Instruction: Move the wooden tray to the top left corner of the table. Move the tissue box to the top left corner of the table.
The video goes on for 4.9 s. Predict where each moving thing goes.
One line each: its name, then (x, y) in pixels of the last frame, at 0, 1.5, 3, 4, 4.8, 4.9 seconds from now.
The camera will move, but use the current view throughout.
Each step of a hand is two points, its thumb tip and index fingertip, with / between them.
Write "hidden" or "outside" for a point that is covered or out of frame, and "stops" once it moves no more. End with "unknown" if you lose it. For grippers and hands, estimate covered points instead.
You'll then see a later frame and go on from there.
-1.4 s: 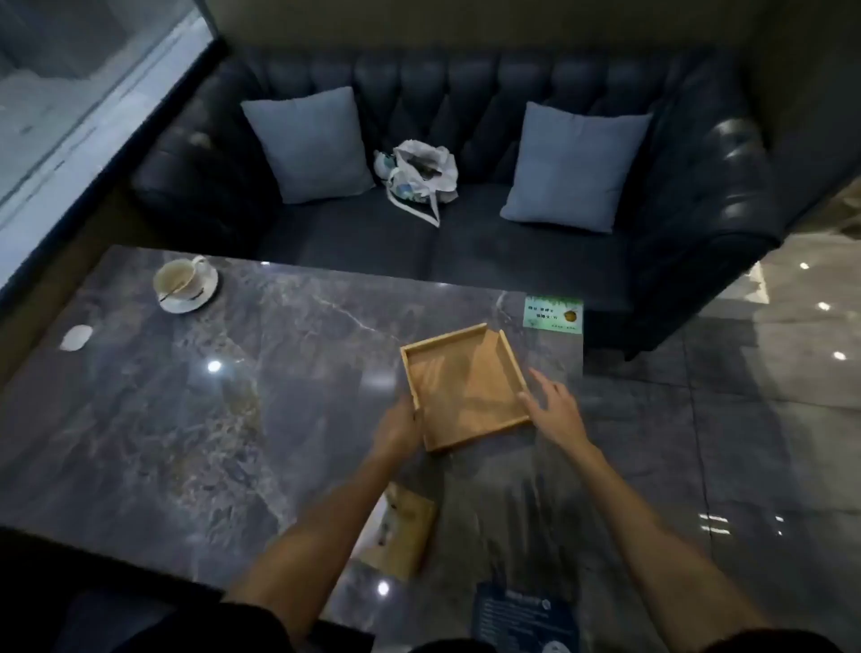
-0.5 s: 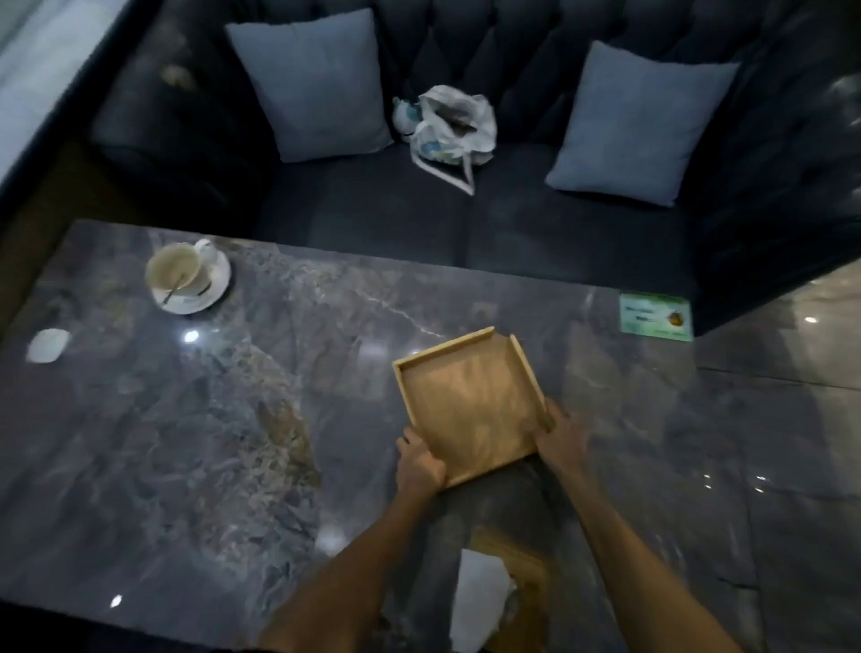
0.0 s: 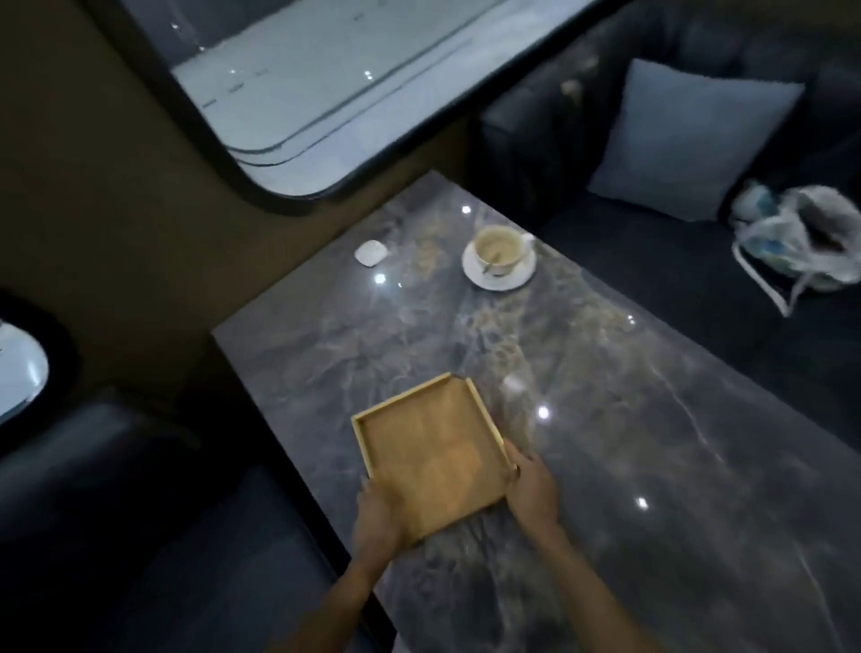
square wooden tray: (433, 456) (321, 297) (316, 289) stops
left hand: (397, 493)/(375, 481) (303, 329)/(274, 323) (270, 285)/(275, 294) (529, 562)/(535, 553) outside outside
right hand: (513, 478)/(508, 448) (379, 284)/(372, 267) (335, 301)/(338, 313) (599, 572)/(599, 549) outside outside

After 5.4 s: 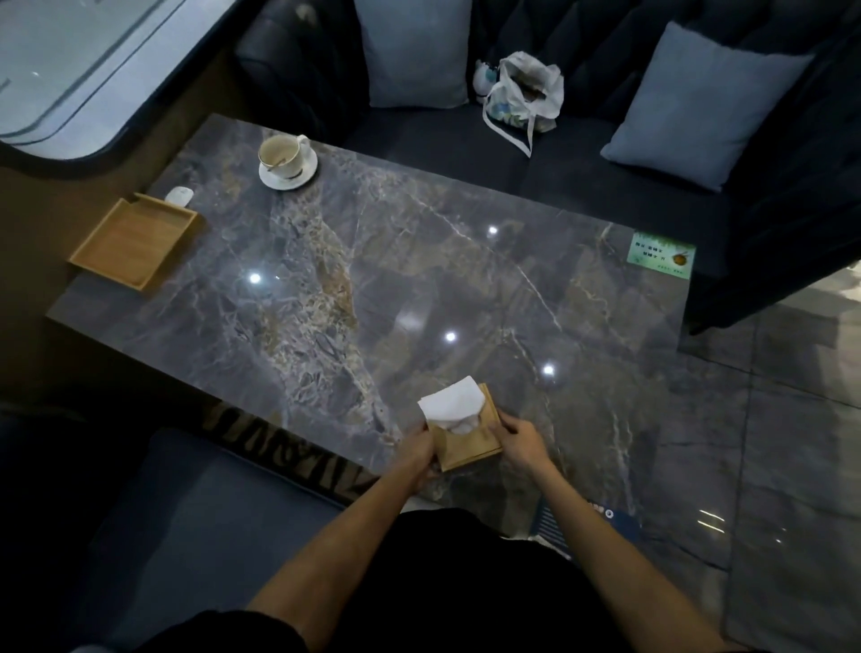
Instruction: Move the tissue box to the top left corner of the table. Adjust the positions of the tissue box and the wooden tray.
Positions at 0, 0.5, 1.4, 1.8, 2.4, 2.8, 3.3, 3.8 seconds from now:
wooden tissue box: (464, 425) (439, 420) (337, 366) (272, 353) (152, 324) (69, 313) (44, 284) (43, 281)
left hand: (444, 432)/(449, 421) (414, 431)/(399, 426) (340, 385)/(326, 380) (279, 372)/(271, 367) (162, 345)/(160, 344) (83, 334)/(88, 332) (56, 305)/(63, 307) (49, 302)/(54, 307)
right hand: (490, 422)/(493, 413) (459, 440)/(474, 408) (354, 380)/(372, 356) (292, 362)/(308, 344) (171, 328)/(183, 315) (80, 309)/(102, 300) (61, 284)/(83, 281) (54, 280)/(74, 277)

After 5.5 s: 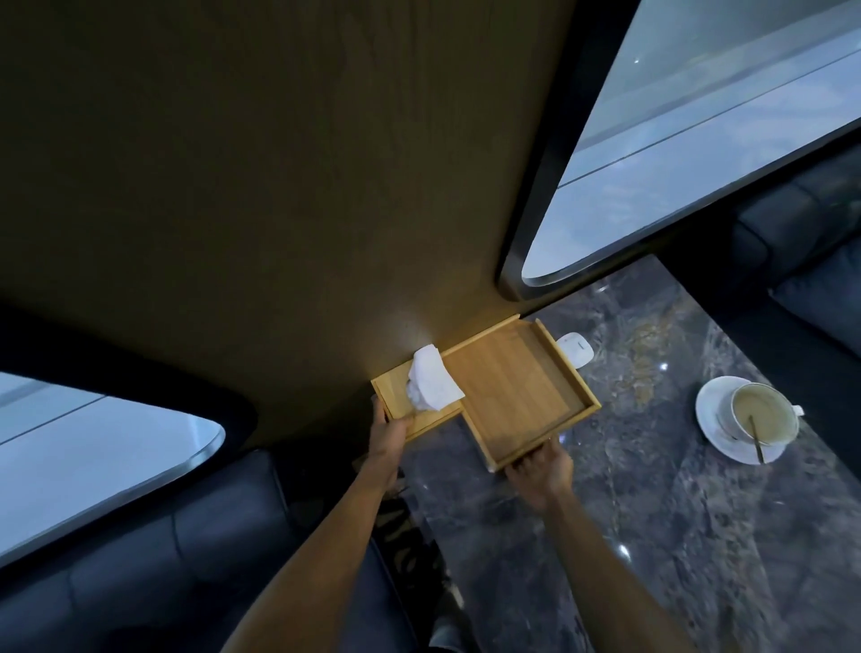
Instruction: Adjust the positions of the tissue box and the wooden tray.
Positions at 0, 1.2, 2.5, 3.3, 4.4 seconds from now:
wooden tissue box: (416, 396) (418, 396) (419, 396) (411, 415) (414, 396)
left hand: (419, 409)/(390, 389) (441, 471)/(430, 422) (413, 416)/(400, 384) (397, 440)/(383, 437) (398, 405)/(383, 398)
right hand: (543, 433)/(519, 425) (497, 492)/(500, 475) (460, 434)/(460, 434) (444, 413)/(442, 393) (445, 370)/(452, 376)

